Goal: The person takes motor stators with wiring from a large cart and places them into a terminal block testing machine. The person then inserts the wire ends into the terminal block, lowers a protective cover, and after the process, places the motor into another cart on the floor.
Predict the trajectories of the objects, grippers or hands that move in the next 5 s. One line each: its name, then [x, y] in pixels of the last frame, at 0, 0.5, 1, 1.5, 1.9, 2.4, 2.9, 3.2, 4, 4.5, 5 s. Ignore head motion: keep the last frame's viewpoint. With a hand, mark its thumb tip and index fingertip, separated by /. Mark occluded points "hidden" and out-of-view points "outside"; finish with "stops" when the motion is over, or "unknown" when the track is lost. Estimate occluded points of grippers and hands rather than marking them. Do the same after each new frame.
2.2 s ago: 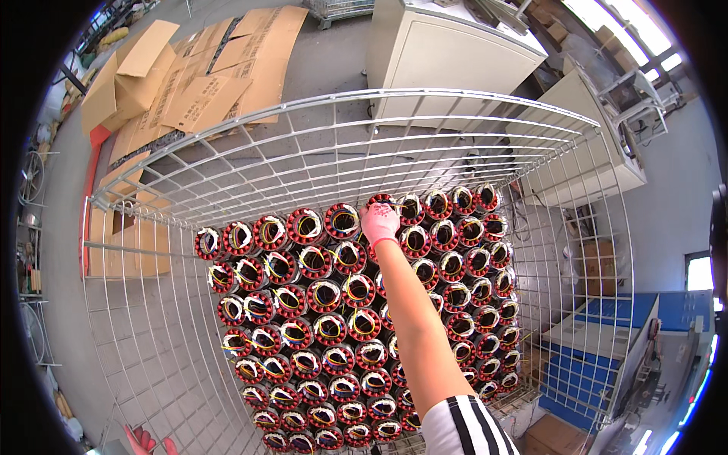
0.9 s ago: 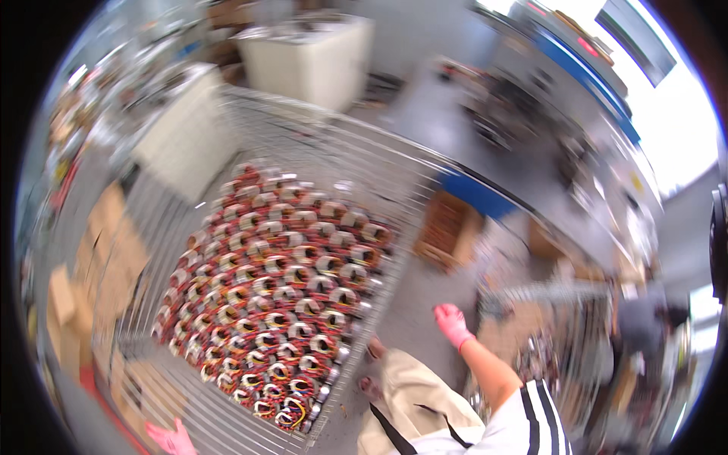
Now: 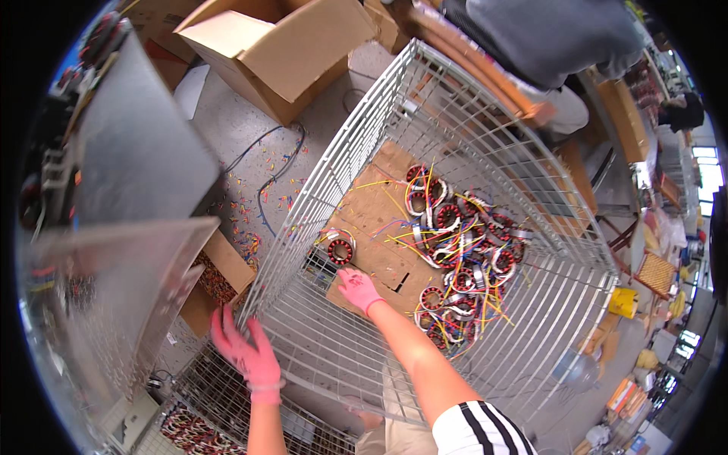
red-wound stator with coloured wires: [339, 249] [326, 330] outside outside outside outside [103, 442] [65, 374] [49, 336] stops
left hand: [253, 320]/[225, 305] [254, 324]/[226, 307] outside outside outside outside unknown
right hand: [339, 283]/[339, 275] [343, 264]/[345, 262] outside outside unknown

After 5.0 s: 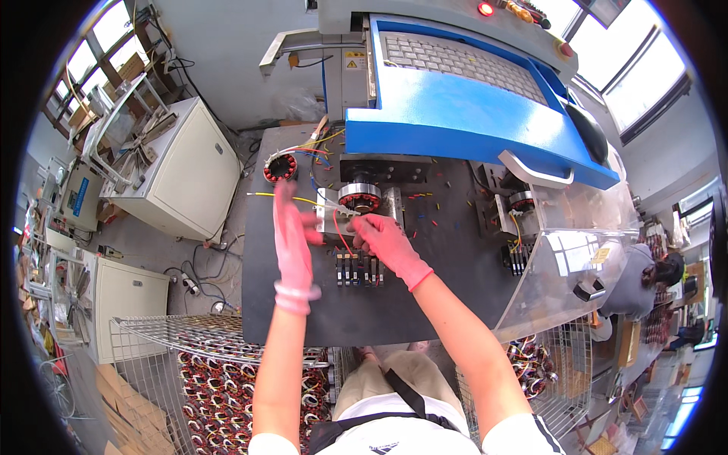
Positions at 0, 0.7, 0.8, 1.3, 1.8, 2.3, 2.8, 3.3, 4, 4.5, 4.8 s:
clear protective cover: [565, 264] [565, 264] [565, 264] [565, 264] [565, 264] [565, 264] [565, 264] [521, 241] [357, 260] [354, 282] [354, 282]
left hand: [284, 206]/[287, 185] [350, 309]/[344, 283] [349, 310]/[345, 285] [288, 225]/[270, 215] [340, 303]/[329, 281] [346, 313]/[338, 287] [339, 304]/[320, 281] [369, 341]/[360, 330] [484, 353]/[480, 333] [515, 288]/[503, 266] [510, 295]/[507, 271]
right hand: [352, 221]/[349, 232] [347, 244]/[352, 243] [346, 245]/[351, 241] [341, 246]/[345, 243] [339, 247]/[342, 246] [343, 255]/[348, 250] [350, 259]/[352, 246] [611, 298]/[603, 282] [464, 348]/[457, 341] [506, 283]/[505, 258] [530, 223]/[518, 219]

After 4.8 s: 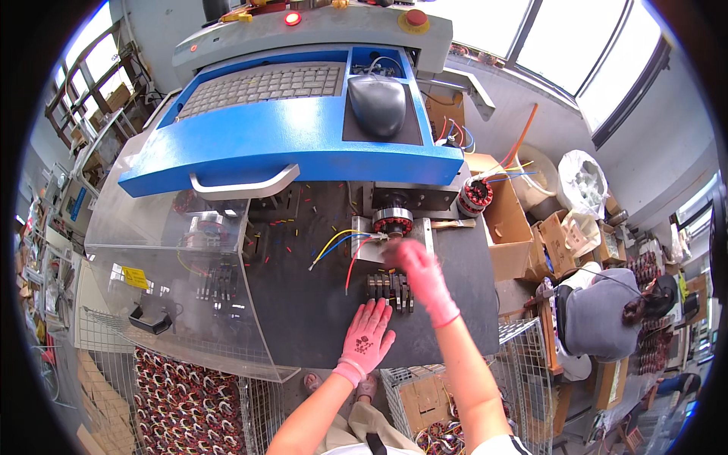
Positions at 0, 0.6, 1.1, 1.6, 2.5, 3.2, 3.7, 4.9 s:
red-wound stator with coloured wires: [392, 222] [348, 406] outside outside [153, 391] [142, 381] stops
left hand: [393, 334]/[388, 306] [313, 387]/[357, 366] outside outside outside outside unknown
right hand: [399, 249]/[388, 243] [362, 373]/[357, 353] outside outside [163, 395]/[159, 391] [151, 384]/[147, 380] [151, 384]/[148, 379] [152, 385]/[138, 376]

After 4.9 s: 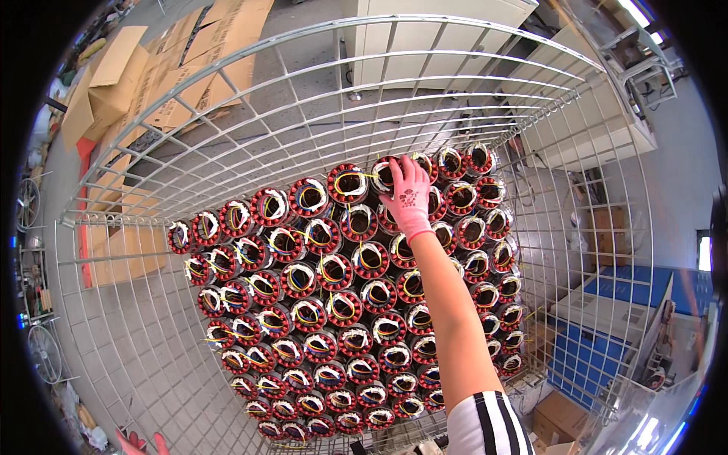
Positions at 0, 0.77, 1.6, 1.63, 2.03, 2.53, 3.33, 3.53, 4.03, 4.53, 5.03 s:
left hand: [159, 437]/[117, 427] [161, 438]/[120, 431] [162, 440]/[122, 431] [161, 440]/[121, 431] [157, 435]/[119, 426] [150, 427]/[116, 417] outside outside outside outside outside
right hand: [384, 196]/[393, 159] [376, 191]/[394, 158] [376, 194]/[397, 157] [375, 194]/[396, 156] [380, 204]/[407, 175] [400, 301]/[407, 286] outside outside outside outside outside

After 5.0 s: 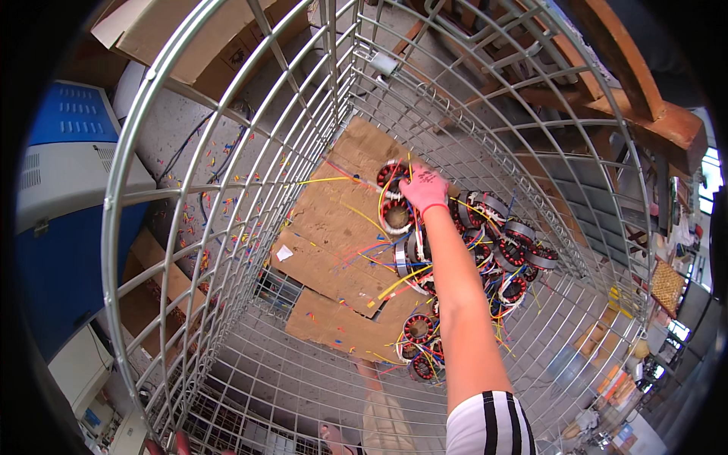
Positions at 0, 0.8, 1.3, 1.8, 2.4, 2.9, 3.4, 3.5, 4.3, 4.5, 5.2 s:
red-wound stator with coloured wires: hidden hidden [398, 301] [406, 307] outside hidden hidden hidden hidden hidden hidden
red-wound stator with coloured wires: [394, 179] [338, 309] [338, 309] [338, 309] hidden hidden hidden hidden hidden hidden hidden
left hand: [233, 449]/[182, 431] [235, 447]/[179, 427] [225, 449]/[175, 429] [224, 446]/[175, 427] outside unknown
right hand: [400, 182]/[413, 173] [404, 218]/[424, 205] [359, 315]/[366, 312] [407, 309]/[419, 301] outside unknown

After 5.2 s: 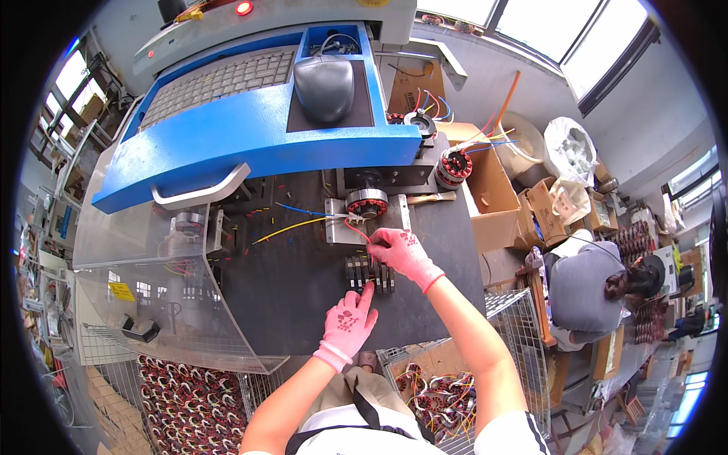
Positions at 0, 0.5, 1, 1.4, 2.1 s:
left hand: [374, 313]/[368, 287] [368, 314]/[366, 290] [264, 204]/[278, 192] [363, 294]/[365, 284] [364, 314]/[360, 289]
right hand: [369, 250]/[371, 248] [362, 255]/[365, 249] [437, 236]/[370, 245] [345, 247]/[340, 258] [361, 260]/[365, 254]

